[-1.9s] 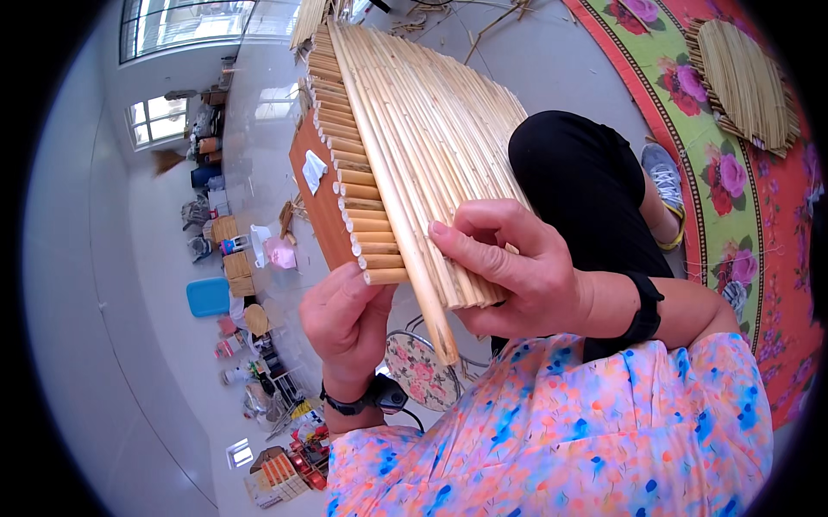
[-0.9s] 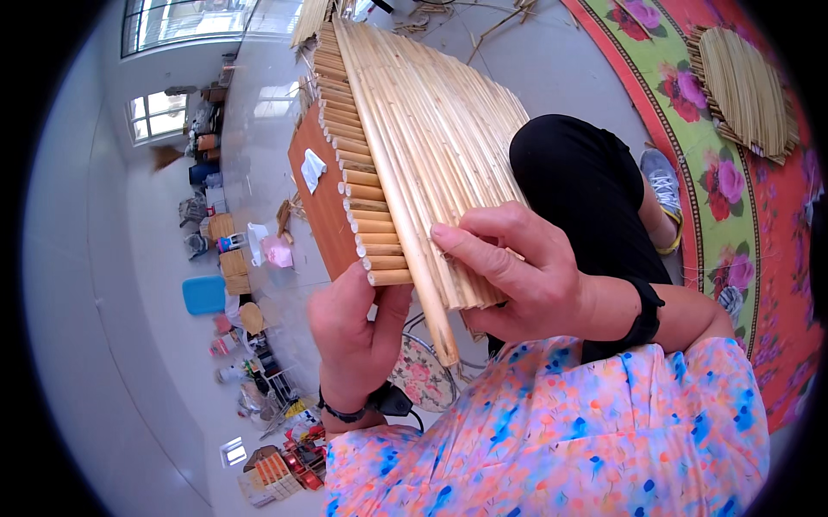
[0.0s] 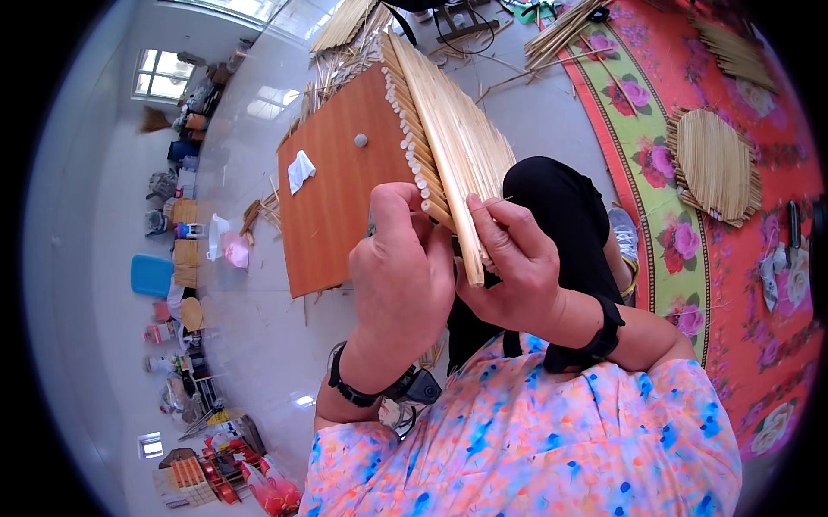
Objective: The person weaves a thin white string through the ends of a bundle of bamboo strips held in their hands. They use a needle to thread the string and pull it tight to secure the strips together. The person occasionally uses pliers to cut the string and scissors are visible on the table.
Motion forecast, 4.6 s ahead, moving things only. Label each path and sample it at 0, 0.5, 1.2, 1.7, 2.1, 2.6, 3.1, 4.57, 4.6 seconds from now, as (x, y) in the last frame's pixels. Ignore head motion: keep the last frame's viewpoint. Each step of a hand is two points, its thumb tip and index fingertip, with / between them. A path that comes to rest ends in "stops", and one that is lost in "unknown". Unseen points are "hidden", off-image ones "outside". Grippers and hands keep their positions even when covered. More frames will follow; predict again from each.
bamboo strip panel: (453, 145) (448, 139) (454, 155) (425, 87) (492, 86) (540, 75) (547, 113) (514, 146) (514, 146)
dark metal pliers: hidden hidden (402, 224) (402, 224) (402, 224) (402, 224) hidden (436, 177) (450, 175)
left hand: (438, 219)/(419, 198) (389, 198)/(369, 179) (388, 102)/(363, 63) (333, 129)/(320, 102) (455, 107)/(429, 81) (512, 90)/(486, 73) (556, 134)/(544, 120) (442, 195)/(454, 190) (455, 201)/(465, 195)
right hand: (469, 254)/(471, 195) (473, 265)/(467, 208) (497, 289)/(477, 284) (523, 207)/(509, 193) (601, 26)/(596, 70) outside/(618, 20) outside/(594, 24) (522, 137)/(547, 119) (522, 138)/(547, 121)

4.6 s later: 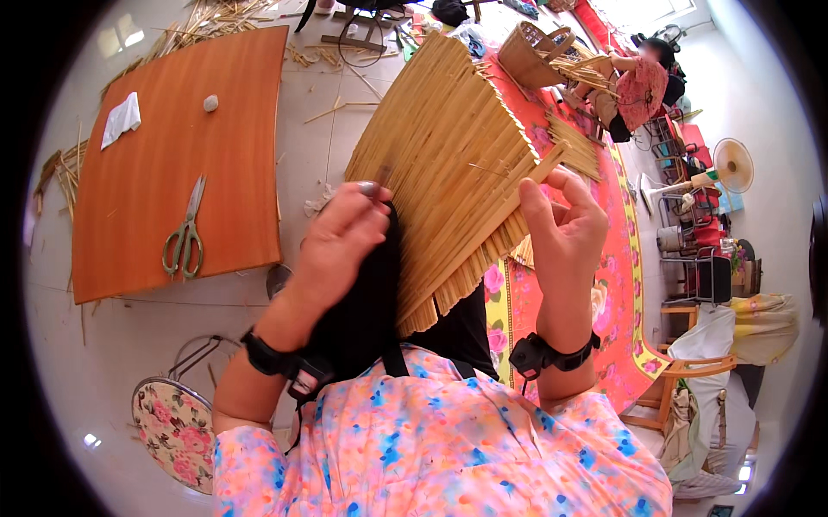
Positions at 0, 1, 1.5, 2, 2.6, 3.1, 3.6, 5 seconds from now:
bamboo strip panel: (442, 174) (431, 150) (424, 165) (424, 165) (424, 165) (424, 165) (430, 144) (459, 163)
dark metal pliers: (383, 181) (464, 211) (365, 200) (248, 201) (236, 208) (236, 218) (236, 228) (236, 228)
sewing needle: (481, 168) (472, 171) (353, 144) hidden hidden hidden (411, 166) hidden
thin white string: hidden hidden (449, 182) (417, 208) (525, 232) (636, 230) (573, 190) (609, 216)
left hand: (376, 212)/(385, 208) (456, 251)/(445, 244) (356, 251)/(330, 268) (256, 227)/(246, 219) (246, 215)/(226, 190) (455, 236)/(458, 248) (418, 158)/(429, 146) (449, 180)/(457, 184)
right hand: (523, 181)/(531, 175) (507, 158)/(518, 163) (505, 176)/(536, 136) (467, 218)/(469, 213) (387, 328)/(390, 309) (541, 304)/(568, 288) (474, 186)/(461, 183) (553, 202)/(544, 213)

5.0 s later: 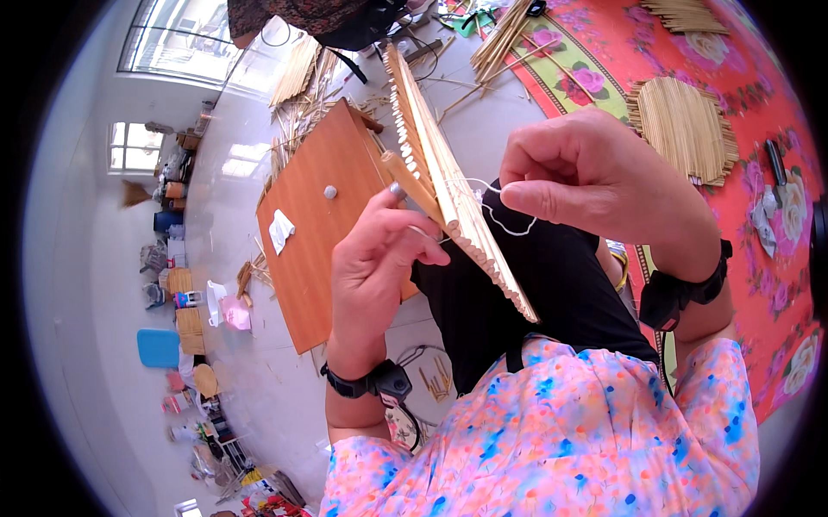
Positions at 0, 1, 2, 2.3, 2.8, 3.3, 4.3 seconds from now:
bamboo strip panel: (446, 181) (444, 182) (444, 182) (444, 182) (430, 162) (446, 191) (388, 216)
thin white string: (505, 220) (503, 187) (298, 286) (300, 295) (338, 278) (403, 248) (355, 375)
left hand: (406, 231)/(422, 224) (419, 222)/(422, 204) (209, 325)/(210, 317) (211, 338)/(210, 340) (213, 345)/(215, 340) (255, 323)/(257, 318) (260, 312)/(325, 345)
right hand: (506, 195)/(533, 198) (518, 156)/(535, 167) (484, 162)/(482, 151) (479, 213)/(480, 188) (443, 218)/(447, 181) (465, 212)/(480, 180) (354, 341)/(350, 335)

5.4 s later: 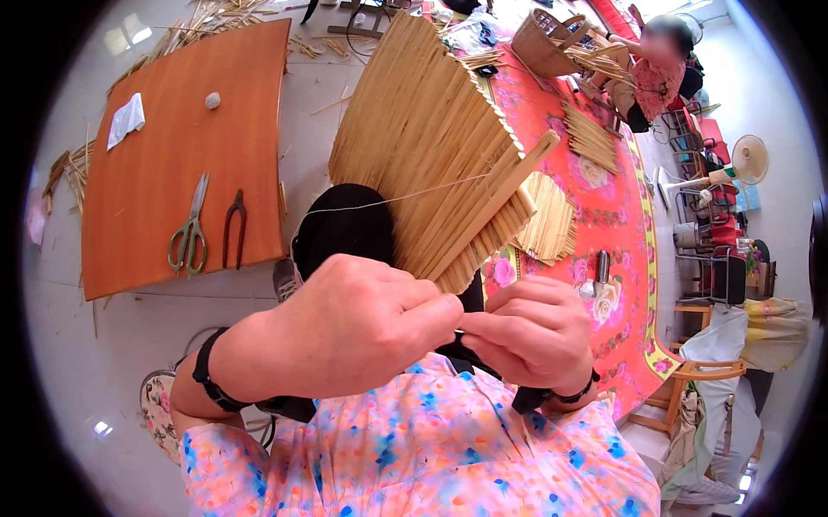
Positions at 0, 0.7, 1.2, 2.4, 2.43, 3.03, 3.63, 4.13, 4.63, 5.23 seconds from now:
bamboo strip panel: (433, 155) (421, 134) (418, 127) (417, 122) (420, 121) (430, 138) (421, 142) stops
sewing needle: hidden (461, 188) (466, 192) (468, 187) (467, 187) (388, 194) hidden hidden hidden hidden
thin white string: (395, 199) (472, 189) (479, 193) (480, 192) (479, 192) (368, 270) hidden hidden hidden hidden
left hand: (432, 331)/(424, 323) (417, 198)/(416, 188) (418, 203)/(415, 194) (419, 194)/(417, 183) (418, 193)/(417, 182) (356, 201)/(381, 183) (351, 202)/(368, 189) (353, 200)/(364, 190) (360, 198)/(367, 189) (367, 200)/(373, 187)
right hand: (472, 324)/(477, 313) (480, 237)/(506, 203) (477, 236)/(503, 205) (473, 239)/(494, 208) (471, 240)/(492, 208) (416, 254)/(452, 181) (412, 263)/(452, 173) (414, 251)/(468, 164) (414, 255)/(460, 163) (414, 259)/(452, 166)

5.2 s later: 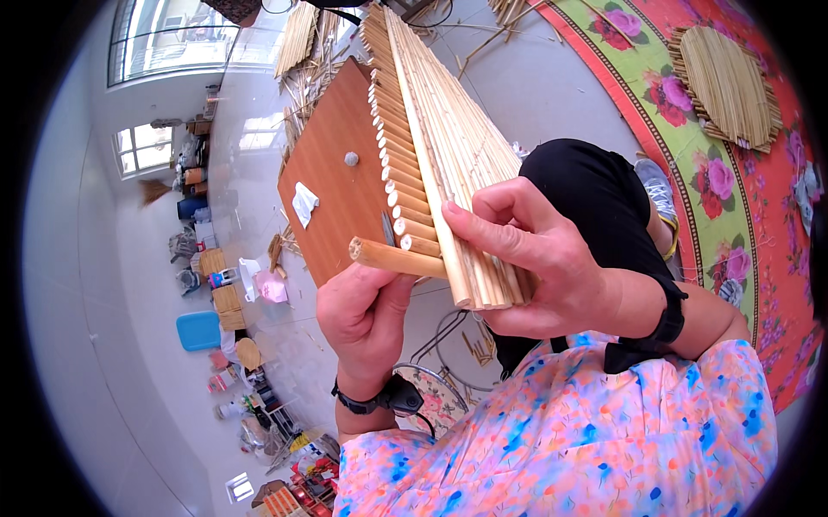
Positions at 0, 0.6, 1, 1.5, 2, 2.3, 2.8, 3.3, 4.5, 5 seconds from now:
bamboo strip panel: (446, 162) (443, 164) (443, 159) (450, 154) (447, 159) (448, 156) (454, 155) (455, 153) (424, 206) (393, 120)
left hand: (410, 269)/(408, 258) (412, 262)/(417, 251) (398, 272)/(397, 267) (405, 262)/(401, 257) (412, 261)/(413, 253) (411, 265)/(408, 264) (414, 255)/(414, 259) (422, 250)/(373, 227) (332, 183)/(282, 123) (321, 219)/(269, 192)
right hand: (485, 296)/(443, 214) (486, 293)/(446, 210) (481, 294)/(440, 215) (477, 295)/(444, 213) (478, 291)/(441, 215) (487, 284)/(447, 211) (487, 277)/(451, 207) (483, 281)/(452, 210) (485, 298)/(437, 266) (484, 306)/(490, 271)

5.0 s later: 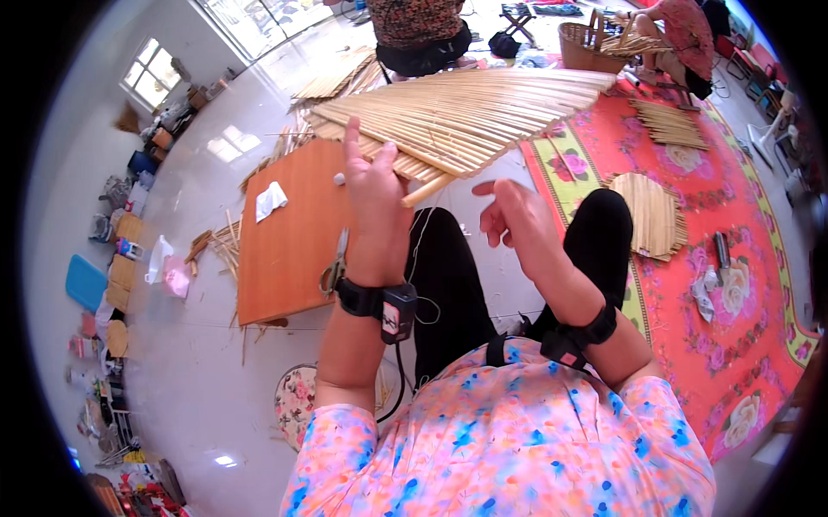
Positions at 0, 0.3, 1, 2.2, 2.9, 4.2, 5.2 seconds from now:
bamboo strip panel: (459, 119) (519, 127) (519, 157) (493, 161) (473, 127) (470, 147) (464, 139)
dark metal pliers: (372, 260) (372, 260) (372, 260) (375, 254) (481, 155) (381, 179) (361, 218)
sewing needle: hidden hidden hidden hidden (497, 133) (387, 163) hidden
thin white string: (418, 258) (418, 258) (418, 258) (418, 258) hidden (469, 170) (460, 214)
left hand: (389, 143)/(357, 116) (469, 162)/(444, 144) (521, 192)/(531, 191) (370, 254)/(377, 259) (503, 190)/(501, 188) (393, 209)/(399, 217) (467, 158)/(458, 137)
right hand: (493, 180)/(479, 200) (529, 142)/(523, 169) (525, 120)/(535, 141) (521, 138)/(534, 157) (495, 99)/(516, 119) (511, 110)/(533, 127) (480, 121)/(504, 141)

